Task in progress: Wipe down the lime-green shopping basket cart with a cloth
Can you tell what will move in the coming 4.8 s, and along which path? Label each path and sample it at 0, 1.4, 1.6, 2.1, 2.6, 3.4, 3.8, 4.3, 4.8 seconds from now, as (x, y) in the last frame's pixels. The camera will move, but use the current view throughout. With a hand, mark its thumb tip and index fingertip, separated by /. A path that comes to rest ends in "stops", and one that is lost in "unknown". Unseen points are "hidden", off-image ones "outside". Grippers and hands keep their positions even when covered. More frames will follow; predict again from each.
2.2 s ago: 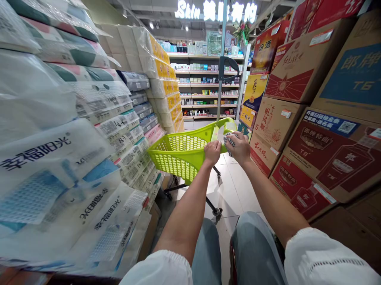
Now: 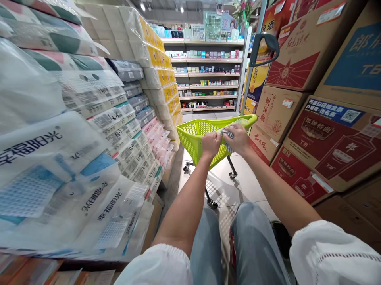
lime-green shopping cart: (210, 145) (209, 148) (211, 145) (211, 144) (208, 144) (207, 145) (204, 145) (200, 144) (200, 143)
striped cloth: (229, 138) (220, 134) (214, 129) (229, 130) (219, 133) (219, 132) (214, 133) (224, 134) (218, 131)
left hand: (218, 133)/(218, 143) (201, 132)/(199, 139) (210, 130)/(207, 136) (207, 130)/(205, 137) (204, 130)/(202, 138) (197, 130)/(195, 138) (200, 127)/(200, 131) (215, 127)/(212, 132) (214, 128)/(212, 130)
right hand: (225, 134)/(224, 130) (217, 129)/(217, 122) (212, 127)/(212, 126) (227, 123)/(228, 122) (217, 126)/(218, 123) (216, 126)/(216, 124) (211, 131)/(211, 126) (223, 129)/(223, 126) (216, 133)/(216, 128)

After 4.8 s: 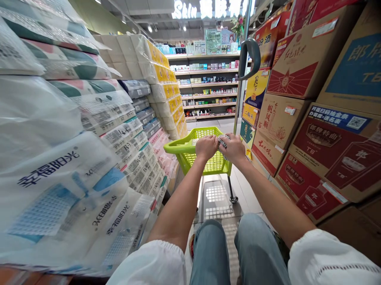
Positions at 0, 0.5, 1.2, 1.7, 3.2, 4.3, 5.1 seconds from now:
lime-green shopping cart: (205, 154) (206, 154) (205, 154) (206, 154) (211, 153) (222, 151) (228, 149)
striped cloth: (223, 142) (223, 142) (227, 147) (232, 151) (224, 153) (219, 153) (215, 137)
left hand: (218, 139)/(217, 140) (218, 139)/(217, 140) (211, 140)/(212, 141) (223, 142)/(220, 150) (210, 145)/(207, 154) (211, 141)/(207, 149) (208, 122)/(212, 125)
right hand: (221, 144)/(220, 139) (221, 143)/(221, 138) (223, 144)/(225, 140) (229, 143)/(226, 140) (223, 148)/(221, 142) (220, 158)/(218, 151) (214, 137)/(213, 129)

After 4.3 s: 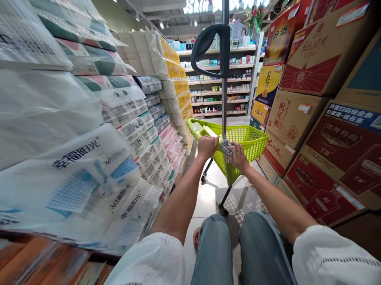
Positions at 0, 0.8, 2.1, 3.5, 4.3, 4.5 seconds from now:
lime-green shopping cart: (229, 147) (236, 146) (238, 147) (237, 148) stops
striped cloth: (227, 150) (224, 133) (215, 110) (216, 131) (218, 146) (224, 144)
left hand: (219, 137)/(215, 145) (217, 118)/(220, 121) (213, 120)/(215, 121) (212, 136)/(214, 138) (211, 140)/(211, 142) (212, 139)/(211, 142)
right hand: (227, 154)/(225, 147) (222, 132)/(222, 125) (215, 111)/(214, 102) (216, 128)/(216, 122) (221, 148)/(221, 143) (224, 145)/(225, 141)

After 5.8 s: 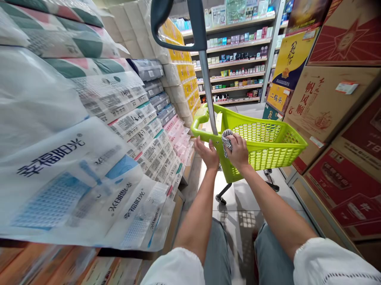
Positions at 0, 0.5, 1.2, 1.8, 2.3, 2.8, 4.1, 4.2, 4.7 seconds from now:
lime-green shopping cart: (249, 142) (244, 142) (239, 143) stops
striped cloth: (227, 142) (216, 141) (215, 143) (215, 144) (219, 151) (221, 158) (218, 157) (219, 163) (214, 152)
left hand: (211, 140)/(202, 136) (210, 144)/(215, 142) (212, 145)/(216, 141) (213, 146)/(216, 142) (210, 145)/(215, 143) (215, 150)/(218, 149) (214, 151)/(215, 151) stops
right hand: (226, 145)/(226, 137) (216, 146)/(213, 139) (216, 149)/(213, 143) (217, 151)/(214, 144) (220, 158)/(217, 154) (222, 162)/(218, 157) (219, 161)/(215, 157) (220, 166)/(216, 162) (216, 156)/(213, 151)

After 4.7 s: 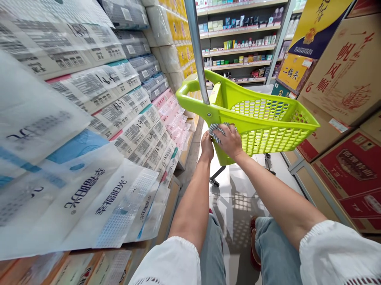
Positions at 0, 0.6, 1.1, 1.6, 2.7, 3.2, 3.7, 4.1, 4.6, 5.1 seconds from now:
striped cloth: (215, 133) (214, 128) (221, 133) (226, 125) (226, 125) (230, 117) (246, 115) (229, 115) (229, 113) (239, 120)
left hand: (212, 132)/(214, 131) (211, 132)/(212, 131) (205, 130)/(209, 133) (229, 105)/(225, 111) (225, 108)/(221, 112) (225, 108)/(221, 113) (226, 108)/(222, 113) (225, 109)/(223, 114) (226, 109)/(224, 114) (219, 110)/(217, 117)
right hand: (218, 138)/(213, 131) (215, 134)/(212, 126) (222, 140)/(219, 132) (226, 131)/(222, 123) (227, 131)/(224, 126) (229, 124)/(230, 114) (241, 120)/(245, 110) (228, 118)/(230, 107) (230, 117)/(234, 108) (238, 125)/(242, 115)

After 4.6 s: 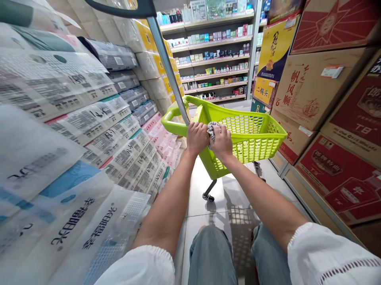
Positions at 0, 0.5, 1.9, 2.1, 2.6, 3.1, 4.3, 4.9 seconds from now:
lime-green shopping cart: (227, 135) (224, 136) (218, 140) (218, 140) (216, 139) (217, 139) (215, 136) (215, 135)
striped cloth: (212, 131) (221, 137) (239, 140) (227, 141) (231, 142) (220, 144) (227, 168) (221, 155)
left hand: (208, 129)/(208, 133) (202, 131)/(201, 136) (215, 136)/(213, 141) (214, 137)/(212, 141) (211, 137)/(210, 142) (214, 148)/(215, 142) (217, 155)/(218, 155) (216, 157)/(217, 157)
right hand: (213, 135)/(215, 127) (220, 141)/(223, 132) (236, 143)/(238, 134) (225, 144)/(227, 135) (229, 144)/(231, 135) (221, 150)/(219, 139) (229, 170)/(224, 168) (224, 159)/(219, 155)

